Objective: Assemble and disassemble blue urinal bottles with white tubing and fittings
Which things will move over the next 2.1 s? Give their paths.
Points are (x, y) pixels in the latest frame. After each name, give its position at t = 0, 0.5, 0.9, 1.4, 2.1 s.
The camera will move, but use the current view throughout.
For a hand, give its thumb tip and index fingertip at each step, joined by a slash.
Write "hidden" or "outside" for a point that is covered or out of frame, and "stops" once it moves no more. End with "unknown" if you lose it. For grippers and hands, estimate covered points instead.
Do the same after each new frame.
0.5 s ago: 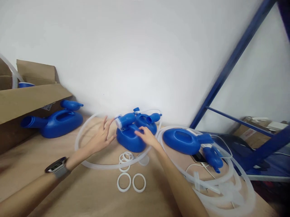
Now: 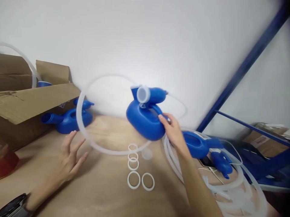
blue urinal bottle with white-rimmed funnel: (145, 119) (130, 101) (116, 114) (117, 120) (116, 121)
looped translucent white tube: (90, 140) (76, 132) (87, 133) (92, 136) (84, 134)
left hand: (85, 148)/(84, 137) (97, 152)/(98, 137) (98, 155)/(101, 137) (100, 155)/(104, 139) (101, 153)/(104, 142)
right hand: (160, 113)/(159, 113) (134, 87)/(136, 92) (118, 104)/(121, 108) (119, 115)/(126, 113) outside

